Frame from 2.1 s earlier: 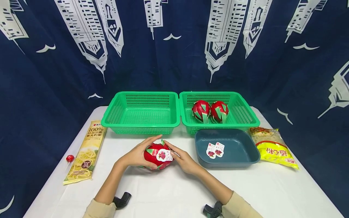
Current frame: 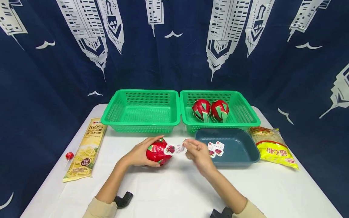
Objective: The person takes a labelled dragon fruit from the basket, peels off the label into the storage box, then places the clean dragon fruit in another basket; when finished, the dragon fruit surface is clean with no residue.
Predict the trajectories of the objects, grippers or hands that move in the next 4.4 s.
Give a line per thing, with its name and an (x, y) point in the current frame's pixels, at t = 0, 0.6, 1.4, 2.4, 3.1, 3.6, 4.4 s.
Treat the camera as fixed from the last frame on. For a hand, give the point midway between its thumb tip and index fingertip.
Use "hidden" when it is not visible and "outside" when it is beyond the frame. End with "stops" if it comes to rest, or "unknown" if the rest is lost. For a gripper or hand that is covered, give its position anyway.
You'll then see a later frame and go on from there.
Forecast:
red dragon fruit: (158, 152) (160, 153) (160, 153) (160, 153) (164, 149) (202, 110) (222, 112)
white fruit label sticker: (174, 149) (230, 148) (226, 150) stops
left hand: (166, 151) (166, 151) (166, 151) (166, 152) (170, 148) (207, 110) (228, 111)
right hand: (189, 143) (236, 140) (230, 147) (230, 146) (255, 109) (254, 116) unknown

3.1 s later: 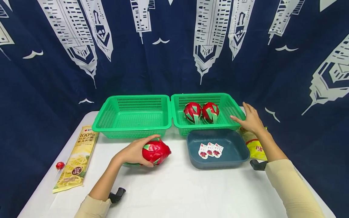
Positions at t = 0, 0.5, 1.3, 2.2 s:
red dragon fruit: (155, 152) (191, 112) (211, 113) (210, 113)
left hand: (161, 150) (195, 111) (216, 112) (214, 112)

